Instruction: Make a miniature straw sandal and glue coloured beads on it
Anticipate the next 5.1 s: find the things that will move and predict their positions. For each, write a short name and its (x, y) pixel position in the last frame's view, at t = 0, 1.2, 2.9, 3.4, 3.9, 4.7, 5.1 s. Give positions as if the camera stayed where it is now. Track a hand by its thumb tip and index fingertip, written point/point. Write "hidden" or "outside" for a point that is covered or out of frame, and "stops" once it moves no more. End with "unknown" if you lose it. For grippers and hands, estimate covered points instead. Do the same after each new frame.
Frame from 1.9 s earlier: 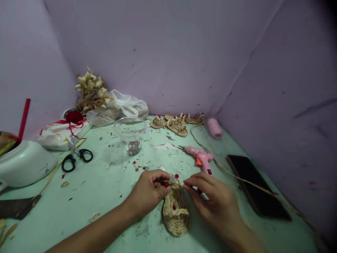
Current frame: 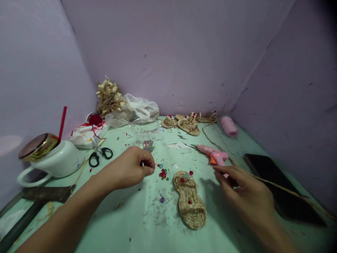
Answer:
miniature straw sandal: (189, 200) (189, 200) (179, 190) (178, 191) (177, 190) (180, 189) (169, 197)
left hand: (151, 170)/(153, 175) (172, 167)/(171, 170) (177, 177)/(178, 180) (178, 176)/(178, 180) (178, 173)/(177, 178) (176, 176)/(173, 179) (163, 180)/(156, 184)
right hand: (218, 172)/(214, 168) (216, 165)/(220, 161) unknown

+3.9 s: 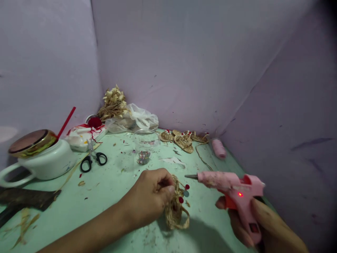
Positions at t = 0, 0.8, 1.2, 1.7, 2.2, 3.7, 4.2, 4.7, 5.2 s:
miniature straw sandal: (176, 206) (180, 204) (169, 212) (160, 204) (160, 204) (160, 204) (160, 204) (160, 204) (157, 205)
white bead: hidden hidden hidden (147, 203) hidden (154, 220) (154, 221) (146, 200) (151, 199)
left hand: (176, 189)/(174, 193) (174, 191)/(171, 194) (161, 194)/(153, 198) (149, 202)/(148, 208) (157, 212)/(150, 227) (157, 218)/(153, 226) (156, 213)/(153, 228) (150, 204)/(147, 210) (148, 198)/(151, 205)

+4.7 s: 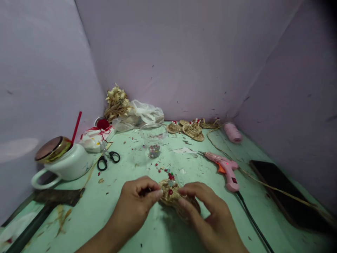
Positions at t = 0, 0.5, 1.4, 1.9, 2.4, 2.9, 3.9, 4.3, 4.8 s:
miniature straw sandal: (174, 196) (172, 195) (175, 194) (174, 194) (173, 195) (174, 196) (177, 206) stops
white bead: (162, 191) (166, 189) (168, 189) (168, 189) (169, 190) (169, 191) (181, 207) hidden hidden
left hand: (165, 194)/(164, 200) (163, 189)/(168, 195) (166, 190)/(172, 195) (166, 189)/(170, 194) (168, 189)/(172, 192) (170, 186)/(168, 185) (175, 218)/(183, 218) (182, 213)/(182, 219) (181, 211)/(182, 221)
right hand: (180, 200)/(177, 196) (177, 195)/(172, 194) (180, 195)/(173, 198) (179, 195)/(173, 198) (180, 195)/(174, 200) (181, 194)/(175, 197) (188, 208)/(190, 196) (180, 211)/(187, 197) (179, 210)/(184, 193)

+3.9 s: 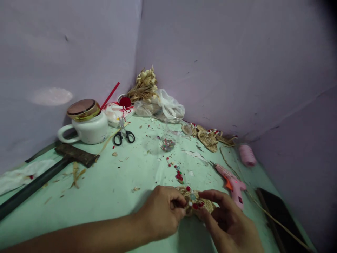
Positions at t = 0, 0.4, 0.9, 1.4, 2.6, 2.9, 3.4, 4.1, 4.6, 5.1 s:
miniature straw sandal: (196, 202) (193, 200) (194, 200) (194, 201) (197, 196) (193, 195) (193, 206) (196, 218) (196, 218) (194, 210)
left hand: (182, 212)/(189, 214) (190, 210)/(188, 214) (189, 207)/(187, 216) (193, 207)/(187, 215) (196, 200)/(189, 175) (201, 199)/(188, 172) (194, 203)/(186, 180) (194, 209)/(187, 185) (194, 210)/(187, 186) (193, 203)/(183, 180)
right hand: (199, 207)/(201, 198) (194, 208)/(199, 197) (194, 207)/(197, 193) (196, 205)/(196, 190) (206, 207)/(205, 207) (198, 208)/(201, 205) (223, 192)/(212, 186) (223, 199)/(206, 191) (221, 201)/(210, 191) (215, 191)/(212, 199)

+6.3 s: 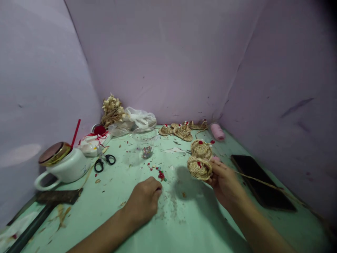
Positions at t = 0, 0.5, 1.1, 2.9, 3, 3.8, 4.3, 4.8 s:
miniature straw sandal: (201, 161) (197, 164) (196, 164) (184, 176) stops
left hand: (158, 189)/(162, 194) (154, 160)/(153, 166) (175, 179)/(171, 183) (168, 146)/(152, 157) (169, 147)/(152, 158) (166, 159)/(147, 163) (161, 170)/(148, 178) (162, 183)/(157, 187)
right hand: (201, 160)/(201, 159) (199, 160)/(198, 161) (199, 159)/(198, 162) (193, 179)/(192, 174) (188, 187)/(184, 181) unknown

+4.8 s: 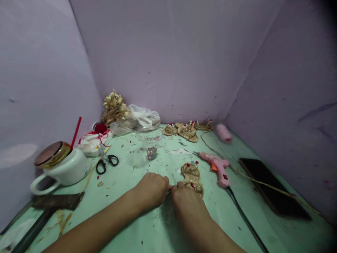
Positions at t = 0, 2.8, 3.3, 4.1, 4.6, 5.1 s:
miniature straw sandal: (192, 179) (192, 179) (192, 179) (191, 182) (190, 185) (184, 187)
clear plastic cup of beads: (151, 145) (216, 122) (218, 124) (218, 127) stops
left hand: (169, 187)/(164, 192) (216, 114)/(211, 116) (217, 117)/(212, 119) (181, 188)/(183, 193) (183, 190)/(183, 184) (187, 193)/(184, 194)

